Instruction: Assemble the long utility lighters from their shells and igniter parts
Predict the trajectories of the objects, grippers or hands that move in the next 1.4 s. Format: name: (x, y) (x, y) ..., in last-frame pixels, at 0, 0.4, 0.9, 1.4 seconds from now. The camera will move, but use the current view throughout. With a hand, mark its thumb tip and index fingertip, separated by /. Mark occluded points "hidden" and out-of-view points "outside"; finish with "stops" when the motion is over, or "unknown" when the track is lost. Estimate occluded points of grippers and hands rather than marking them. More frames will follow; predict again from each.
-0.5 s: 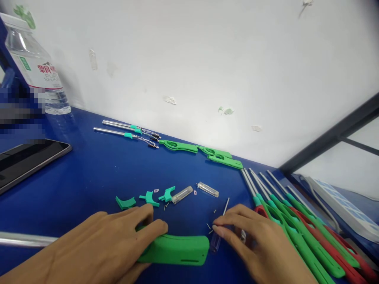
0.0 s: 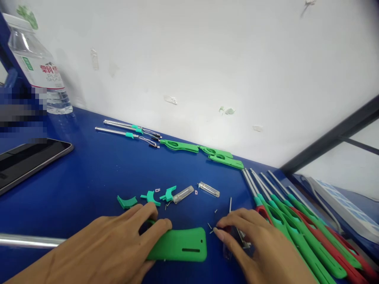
small silver screw: (211, 228) (210, 229) (209, 232) (203, 235)
right hand: (222, 226)/(214, 229) (219, 229)/(210, 235) (216, 225)/(212, 235) (211, 227)/(206, 242)

